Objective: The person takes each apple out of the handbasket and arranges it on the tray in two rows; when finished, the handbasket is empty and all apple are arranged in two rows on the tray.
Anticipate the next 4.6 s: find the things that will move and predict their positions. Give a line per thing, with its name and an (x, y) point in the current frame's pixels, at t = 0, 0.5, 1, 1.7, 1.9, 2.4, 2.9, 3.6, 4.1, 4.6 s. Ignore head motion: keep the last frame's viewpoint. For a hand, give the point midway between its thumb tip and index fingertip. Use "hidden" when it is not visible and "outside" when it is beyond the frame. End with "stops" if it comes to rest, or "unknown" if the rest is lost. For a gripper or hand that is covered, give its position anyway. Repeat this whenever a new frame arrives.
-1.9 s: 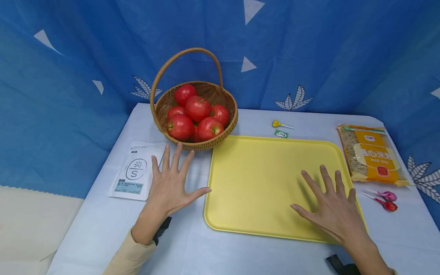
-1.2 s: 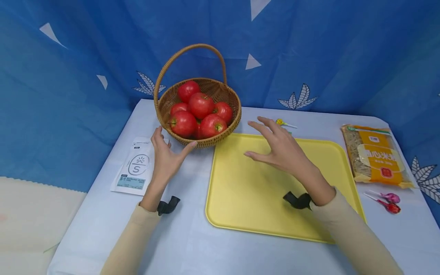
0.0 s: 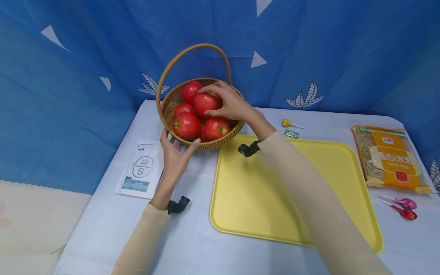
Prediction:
red apple: (207, 104) (252, 140) (253, 156) stops
red apple: (217, 128) (217, 128) (217, 128) (217, 128) (216, 126) (219, 117) (285, 153) (288, 157) stops
red apple: (187, 125) (187, 125) (187, 125) (187, 125) (187, 125) (187, 125) (187, 125) (187, 125) (184, 129) (202, 120)
right hand: (202, 103) (245, 144) (246, 163) (221, 126) (210, 125) (217, 118) (278, 153) (254, 141) (181, 129) (196, 123)

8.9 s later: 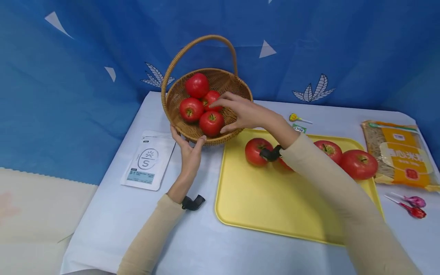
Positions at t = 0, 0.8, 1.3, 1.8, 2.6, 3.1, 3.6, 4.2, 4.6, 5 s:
red apple: (212, 122) (211, 119) (248, 136) (255, 180) stops
red apple: (197, 85) (197, 85) (197, 85) (197, 85) (197, 85) (197, 85) (197, 85) (197, 85) (201, 119) (201, 121)
red apple: (191, 109) (191, 109) (191, 109) (191, 109) (211, 121) (211, 120) (218, 118) (223, 118) (223, 118) hidden
right hand: (216, 120) (208, 119) (245, 140) (252, 187) (205, 121) (207, 124) (229, 103) (216, 107) (203, 115) (199, 120)

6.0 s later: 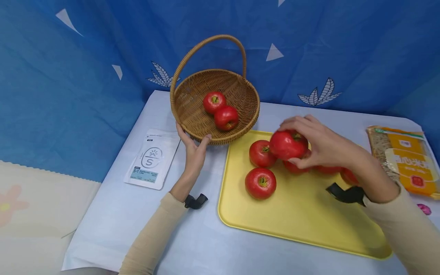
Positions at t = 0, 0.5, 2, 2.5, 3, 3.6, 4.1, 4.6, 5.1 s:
red apple: (288, 144) (300, 188) stops
red apple: (226, 118) (226, 118) (208, 123) (230, 114) (322, 157) (341, 185) (334, 193) (334, 193) hidden
right hand: (285, 147) (297, 195) (205, 128) (231, 116) (328, 157) (346, 188) (338, 188) (253, 123) (210, 102)

